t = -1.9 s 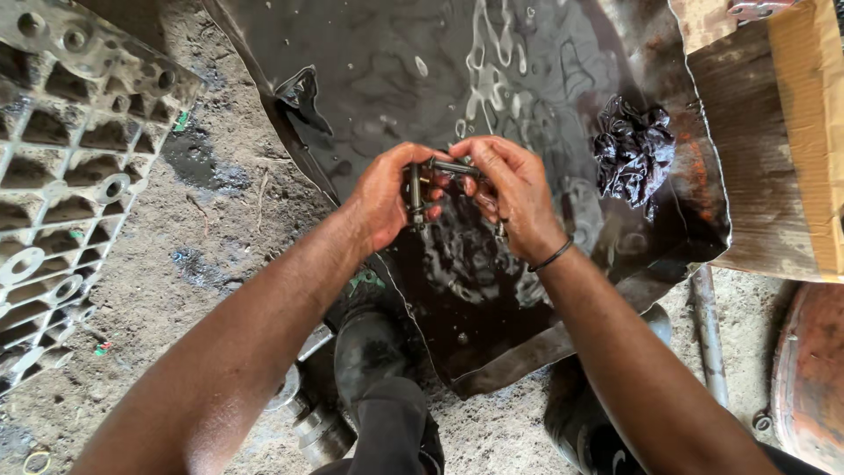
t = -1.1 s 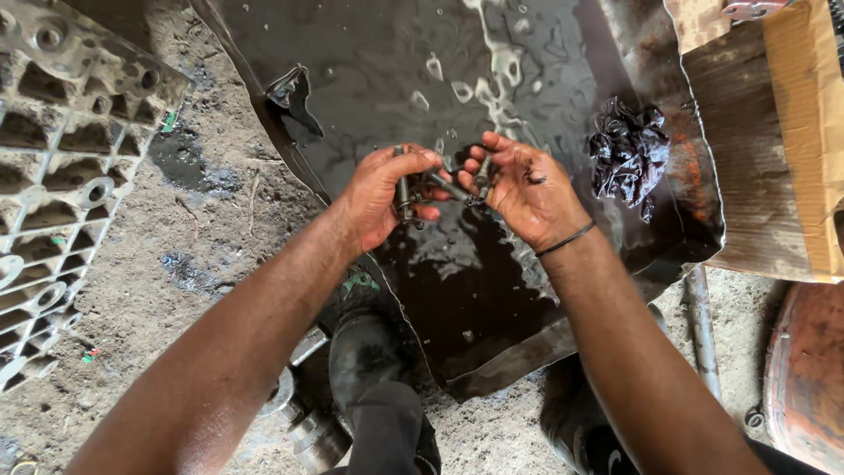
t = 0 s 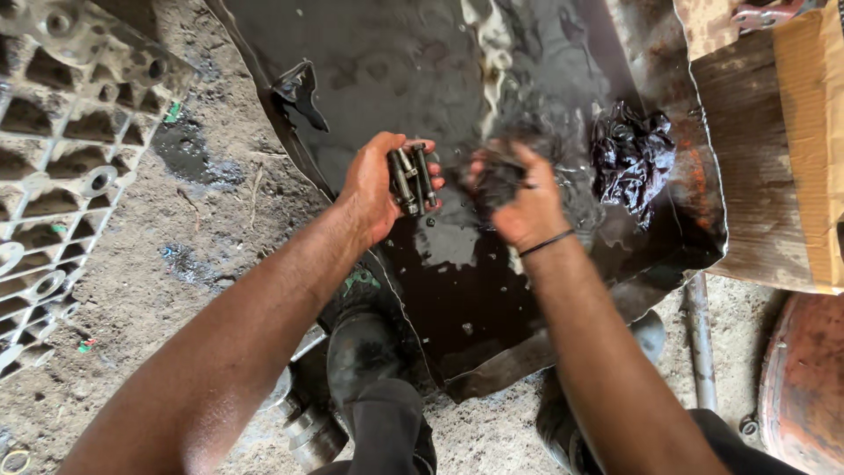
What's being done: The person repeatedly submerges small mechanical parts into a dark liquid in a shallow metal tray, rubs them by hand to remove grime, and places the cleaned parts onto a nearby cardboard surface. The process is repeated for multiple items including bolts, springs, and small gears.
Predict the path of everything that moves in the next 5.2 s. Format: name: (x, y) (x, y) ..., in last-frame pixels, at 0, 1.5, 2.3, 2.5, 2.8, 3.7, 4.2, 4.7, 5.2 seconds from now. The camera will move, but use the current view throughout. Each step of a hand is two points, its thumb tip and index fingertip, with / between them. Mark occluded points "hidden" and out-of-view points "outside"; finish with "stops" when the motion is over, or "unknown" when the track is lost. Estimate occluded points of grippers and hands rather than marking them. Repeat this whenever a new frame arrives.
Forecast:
bunch of steel bolts: (411, 178) (396, 166) (393, 166) stops
long dark bolt: hidden hidden hidden hidden hidden (442, 146) (442, 157) (431, 152) (425, 151)
left hand: (397, 139)/(430, 149) (395, 125)/(412, 133) (395, 126)/(411, 136) (395, 126)/(411, 135) (402, 131)/(415, 135) (424, 131)/(419, 134) (427, 134)/(418, 142) (423, 140)/(430, 132) (431, 142)/(415, 144)
right hand: (514, 138)/(495, 142) (419, 279)/(417, 232) (439, 257)/(437, 233) (437, 253)/(435, 230) (431, 218)/(440, 206) (479, 154)/(468, 160) (467, 165)/(453, 179) (454, 172)/(439, 186) (442, 178)/(430, 184)

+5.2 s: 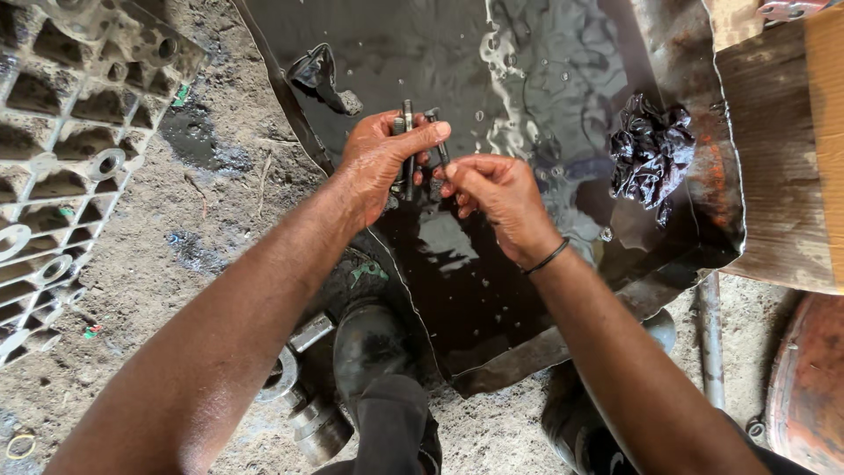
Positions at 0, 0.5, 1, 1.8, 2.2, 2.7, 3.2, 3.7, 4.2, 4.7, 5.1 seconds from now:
bunch of steel bolts: (406, 161) (407, 162) (436, 151) (420, 159) (422, 155) (422, 158) (416, 159) (417, 161) stops
long dark bolt: (439, 140) (440, 136) (460, 146) (444, 153) (451, 146) (446, 150) (448, 141) stops
left hand: (446, 130)/(428, 132) (439, 130)/(443, 129) (463, 127)/(469, 122) (461, 136)/(444, 140) (464, 136)/(448, 141) (465, 140)/(454, 141) (460, 133)/(444, 140) (460, 146)/(456, 140) (461, 141)/(456, 145) (457, 143)/(451, 144) (454, 141)/(455, 140)
right hand: (455, 168)/(442, 174) (455, 163)/(439, 172) (479, 168)/(464, 173) (446, 183)/(449, 189) (456, 177)/(457, 177) (453, 180)/(457, 181) (459, 173)/(453, 182) (466, 172)/(461, 177) (461, 177)/(455, 183) stops

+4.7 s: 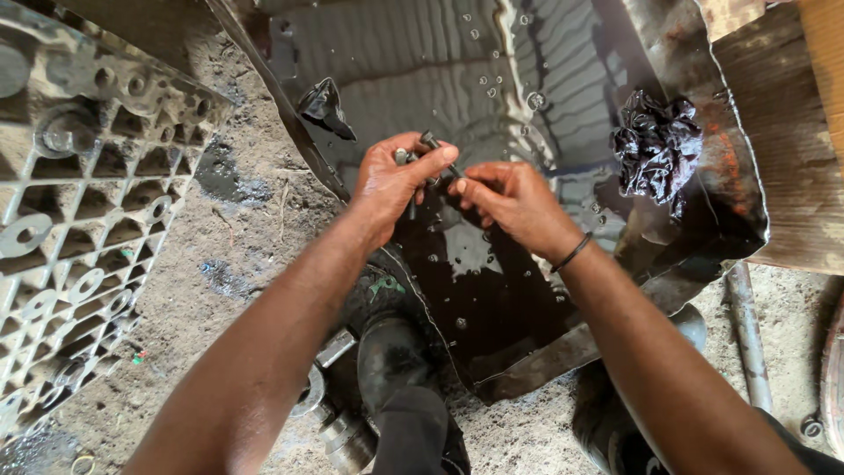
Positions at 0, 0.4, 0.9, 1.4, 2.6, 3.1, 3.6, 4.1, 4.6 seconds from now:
long dark bolt: (442, 154) (443, 152) (439, 150) (434, 151) (429, 131) (435, 132) (426, 138) (427, 135) (432, 132)
left hand: (451, 152)/(446, 153) (447, 152)/(450, 149) (448, 152)/(452, 145) (440, 147)/(446, 143) (436, 137)/(438, 128) (439, 142)/(450, 124) (435, 132)/(440, 129) (433, 129)/(438, 127) (429, 124)/(438, 126)
right hand: (458, 186)/(454, 190) (456, 185)/(455, 190) (458, 184)/(449, 192) (453, 180)/(454, 170) (459, 162)/(457, 157) (465, 162)/(462, 157) (456, 166)/(455, 159) (457, 164)/(459, 156) (460, 162)/(465, 153)

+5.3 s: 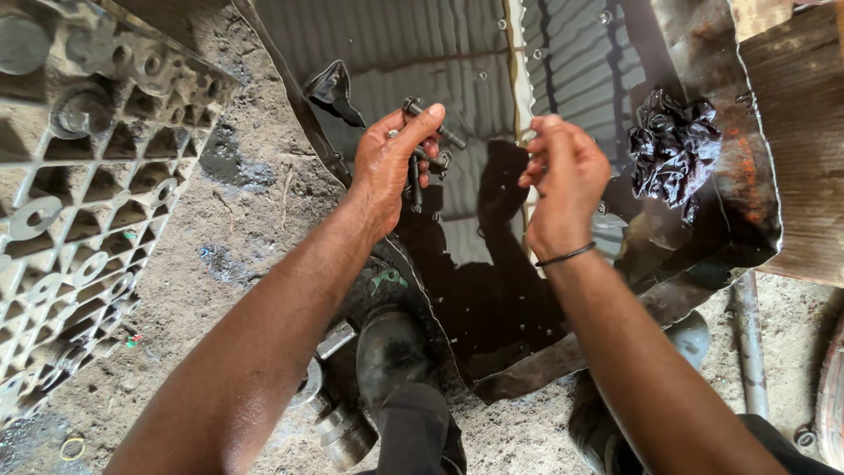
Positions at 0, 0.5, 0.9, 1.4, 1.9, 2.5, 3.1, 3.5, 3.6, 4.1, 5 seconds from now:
bunch of steel bolts: (415, 169) (419, 165) (399, 150) (399, 152) (401, 154) (404, 153) (414, 159) (433, 169) (426, 156) (469, 163) (469, 187)
handful of small bolts and nuts: hidden hidden hidden (498, 224) (486, 213) (490, 200) (494, 188) (474, 188) (475, 187) hidden hidden
left hand: (438, 112)/(429, 136) (426, 118)/(429, 133) (390, 106)/(403, 127) (402, 114)/(409, 135) (402, 121)/(408, 139) (405, 118)/(411, 138) (422, 118)/(431, 142) (448, 130)/(458, 154) (436, 121)/(450, 140) (481, 143)/(488, 141) (464, 127)/(491, 144)
right hand: (540, 115)/(529, 119) (467, 148)/(461, 142) (464, 273)/(461, 224) (490, 234)/(481, 211) (506, 181)/(475, 196) (547, 148)/(545, 145) (507, 143)/(486, 156) (486, 150)/(466, 153) (491, 145)/(461, 150) (486, 136)/(450, 121) (495, 153)/(474, 149)

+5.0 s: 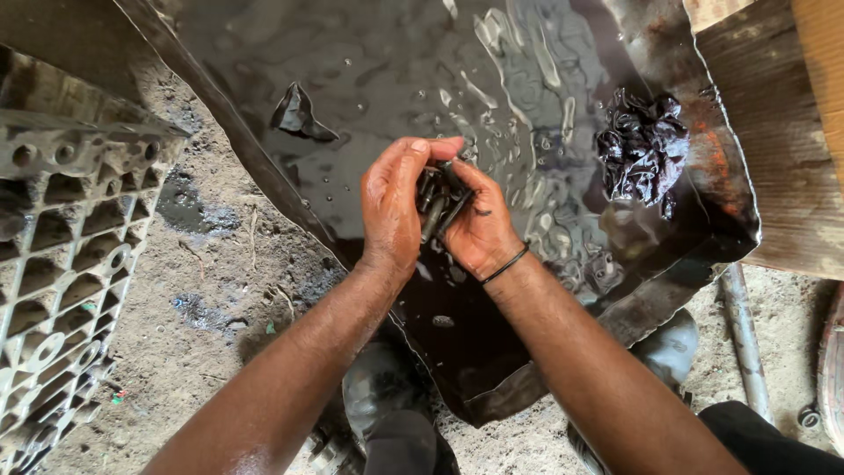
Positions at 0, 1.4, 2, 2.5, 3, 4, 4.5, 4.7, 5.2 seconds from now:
bunch of steel bolts: (440, 198) (467, 147) outside outside outside outside hidden hidden hidden
left hand: (417, 142)/(447, 155) (415, 138)/(407, 70) (403, 157)/(399, 58) (400, 170)/(397, 85) (401, 169)/(398, 87) (391, 164)/(393, 81) (419, 79)/outside (408, 74)/(419, 7) (405, 221)/(412, 205)
right hand: (460, 161)/(439, 160) (506, 94)/(486, 107) outside outside outside outside outside (428, 60)/(436, 11) (470, 324)/(454, 276)

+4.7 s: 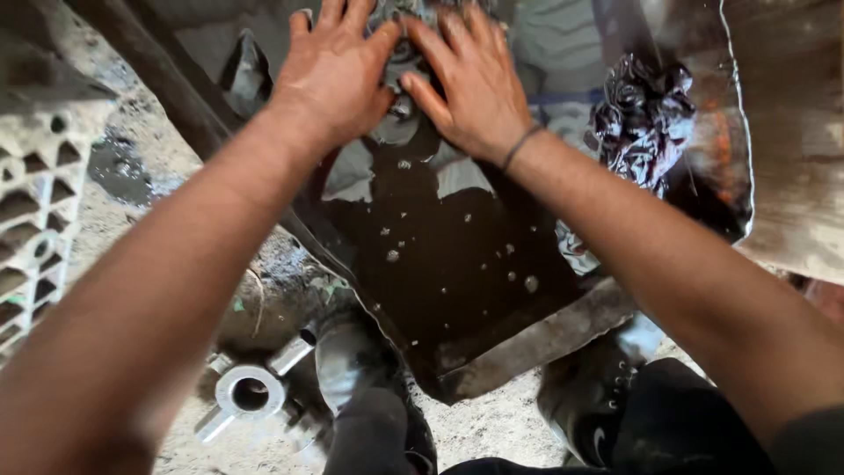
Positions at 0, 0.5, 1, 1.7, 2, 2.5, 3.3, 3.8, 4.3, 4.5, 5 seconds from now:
bunch of dark bolts and washers: hidden hidden hidden (453, 232) (451, 231) (419, 258) (402, 273) (394, 262) (383, 261) (387, 260) (387, 251)
left hand: (382, 91)/(391, 20) (383, 249)/(390, 232) (395, 266)/(384, 245) (394, 248)/(379, 238) (398, 225)/(390, 221) (395, 220)/(420, 235) (396, 237)/(421, 247) (389, 242)/(411, 242) (393, 250)/(401, 243) (397, 249)/(404, 244) (396, 238)/(406, 232)
right hand: (402, 80)/(410, 27) (454, 352)/(437, 302) (489, 292)/(453, 269) (445, 239)/(443, 216) (439, 240)/(446, 223) (418, 284)/(414, 253) (426, 260)/(413, 235) (462, 265)/(472, 227) (471, 355)/(436, 323) (473, 310)/(446, 284) (457, 356)/(435, 319)

